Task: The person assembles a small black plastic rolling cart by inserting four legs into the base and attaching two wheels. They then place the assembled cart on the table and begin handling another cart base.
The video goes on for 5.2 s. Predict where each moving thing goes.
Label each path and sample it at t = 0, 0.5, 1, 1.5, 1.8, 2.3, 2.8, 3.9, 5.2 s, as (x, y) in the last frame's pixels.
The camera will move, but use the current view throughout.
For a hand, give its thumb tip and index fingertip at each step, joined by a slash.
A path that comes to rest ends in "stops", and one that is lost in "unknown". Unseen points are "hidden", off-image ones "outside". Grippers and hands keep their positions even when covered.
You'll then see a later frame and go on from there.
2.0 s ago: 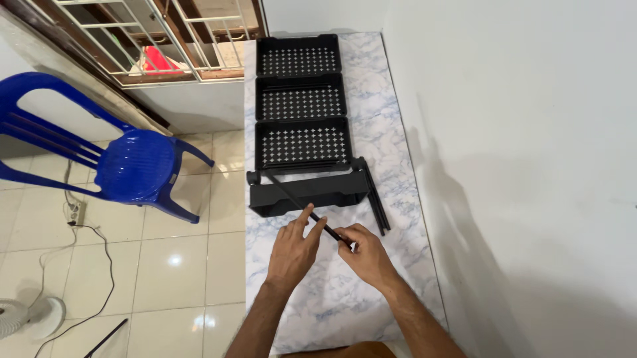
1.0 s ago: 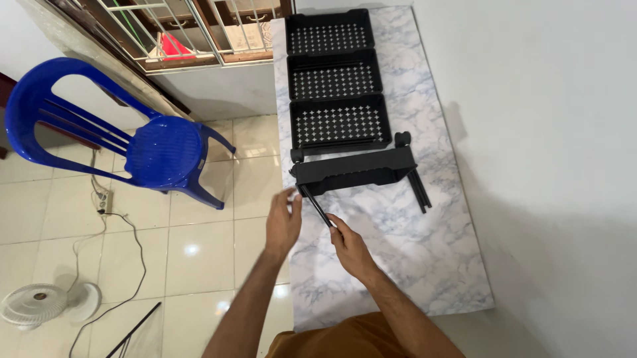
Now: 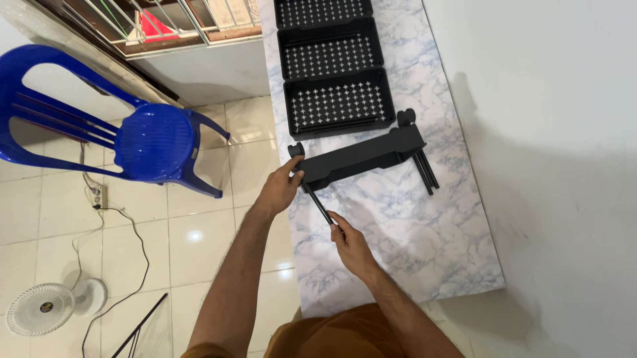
black cart tray with wheels: (359, 158) (355, 154) (357, 152) (358, 155) (357, 154) (354, 155) (360, 155) (352, 162) (340, 184)
black rod: (326, 217) (327, 219) (327, 222) (322, 229) (327, 236) (322, 233) (322, 233) (343, 239) (413, 234)
left hand: (302, 173)/(301, 157) (304, 172)/(300, 163) (305, 172)/(300, 163) (305, 172)/(301, 162) (319, 183)/(300, 161) (310, 179)/(289, 155) (306, 170)/(296, 153) (324, 175)/(310, 185) (343, 207)/(322, 184)
right hand: (331, 227)/(328, 212) (341, 246)/(333, 214) (330, 237)/(330, 212) (319, 223)/(314, 212) (323, 219)/(318, 209) (361, 199)/(360, 184) (326, 227)/(332, 198) (338, 245)/(337, 222) (404, 244)/(387, 230)

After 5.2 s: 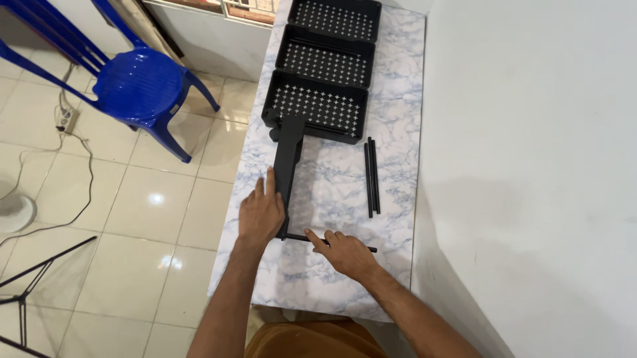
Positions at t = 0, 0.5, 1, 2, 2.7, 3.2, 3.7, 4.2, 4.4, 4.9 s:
right hand: (321, 249)/(309, 231) (308, 242)/(303, 236) (305, 250)/(301, 228) (304, 241)/(303, 232) (294, 236)/(297, 240) (300, 252)/(303, 227) (302, 244)/(300, 230) (296, 236)/(297, 239) (301, 246)/(297, 225) (297, 240)/(306, 236)

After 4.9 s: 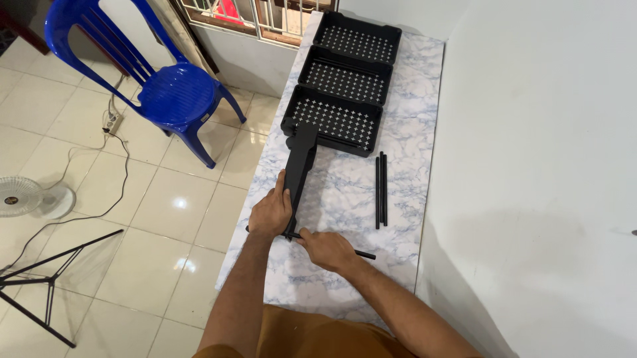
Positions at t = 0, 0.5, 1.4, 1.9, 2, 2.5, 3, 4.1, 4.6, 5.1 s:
black cart tray with wheels: (297, 178) (296, 179) (297, 179) (296, 179) (296, 179) (295, 179) (293, 180) (294, 158) stops
black rod: (334, 246) (334, 245) (335, 246) (334, 246) (333, 247) (334, 246) (335, 243) (341, 235) (338, 228) (335, 230)
left hand: (287, 191)/(280, 171) (287, 192)/(280, 171) (287, 192)/(280, 171) (286, 192)/(280, 171) (286, 192)/(280, 171) (296, 193)/(279, 170) (303, 172)/(283, 154) (294, 174)/(271, 151) (295, 183)/(273, 164) (267, 177)/(265, 165)
right hand: (299, 242)/(309, 240) (300, 250)/(306, 235) (296, 235)/(301, 243) (309, 244)/(299, 228) (310, 246)/(299, 229) (304, 241)/(295, 232) (300, 241)/(297, 235) (321, 236)/(307, 225) (337, 233)/(319, 218) (333, 235)/(327, 226)

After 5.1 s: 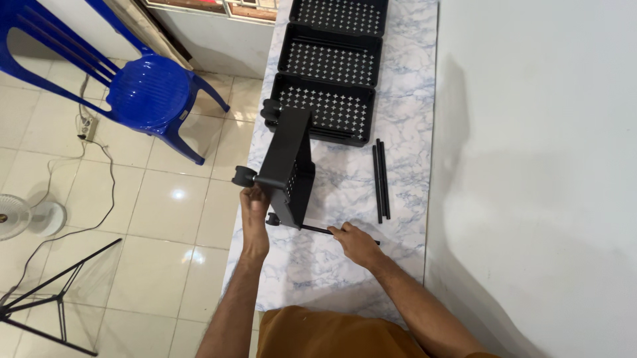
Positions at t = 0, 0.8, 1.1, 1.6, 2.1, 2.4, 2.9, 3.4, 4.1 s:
black cart tray with wheels: (289, 169) (289, 173) (288, 187) (291, 176) (295, 166) (295, 164) (294, 166) (290, 175) (286, 185)
black rod: (377, 184) (377, 184) (377, 184) (377, 184) (378, 183) (373, 184) (373, 184) (336, 208) (334, 223)
left hand: (259, 199)/(255, 181) (277, 174)/(269, 155) (274, 190)/(264, 172) (279, 171)/(268, 163) (284, 162)/(271, 155) (284, 159)/(273, 152) (283, 159)/(272, 151) (279, 161)/(269, 155) (277, 170)/(266, 163)
right hand: (338, 238)/(330, 228) (338, 239)/(329, 230) (339, 244)/(331, 234) (354, 218)/(355, 205) (373, 208)/(381, 202) (374, 209)/(380, 209) (373, 208)/(380, 205) (352, 223)/(351, 215) (352, 237)/(349, 230)

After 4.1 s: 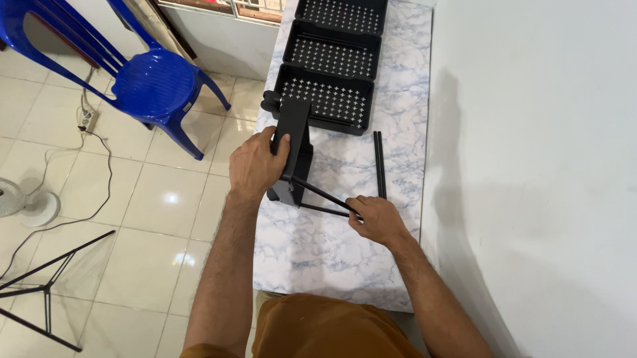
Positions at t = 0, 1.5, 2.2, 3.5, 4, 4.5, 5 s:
black rod: (335, 201) (352, 194) (347, 202) (349, 202) (352, 196) (345, 203) (350, 195)
left hand: (285, 136)/(274, 132) (281, 147)/(269, 147) (281, 149)/(269, 147) (281, 150)/(270, 148) (277, 148)/(268, 146) stops
right hand: (353, 211)/(350, 203) (338, 208)/(335, 180) (326, 200)/(314, 187) (307, 193)/(306, 192) (329, 190)/(314, 181) (312, 193)/(311, 203) (323, 197)/(324, 181)

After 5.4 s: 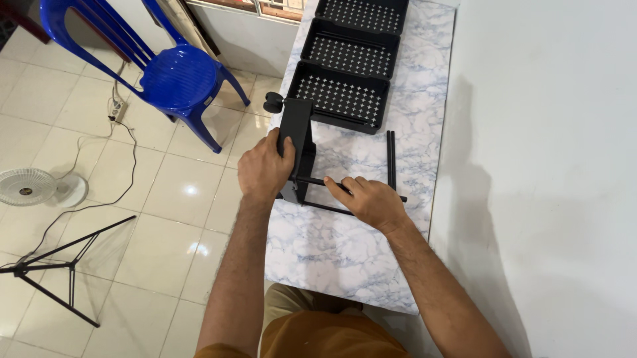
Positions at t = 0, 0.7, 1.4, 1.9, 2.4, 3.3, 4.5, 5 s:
black cart tray with wheels: (297, 151) (296, 152) (295, 151) (290, 155) (294, 146) (306, 139) (302, 149) (303, 153)
black rod: (338, 210) (338, 210) (338, 210) (333, 214) (303, 217) (296, 222) stops
black rod: (350, 189) (348, 190) (347, 192) (336, 201) (301, 222) (287, 227) stops
black rod: (390, 166) (390, 166) (390, 166) (390, 166) (390, 166) (390, 167) (350, 178) (349, 183)
left hand: (286, 140)/(276, 135) (299, 142)/(276, 134) (309, 132)/(282, 117) (300, 136)/(284, 109) (304, 136)/(300, 109) (314, 135)/(306, 110) (302, 146)/(311, 108) (308, 153)/(316, 117)
right hand: (348, 187)/(329, 178) (329, 195)/(334, 185) (342, 197)/(344, 194) (366, 170)/(368, 162) (389, 187)/(393, 177) (391, 212)/(391, 200) (355, 215)/(355, 213) (355, 216)/(355, 215)

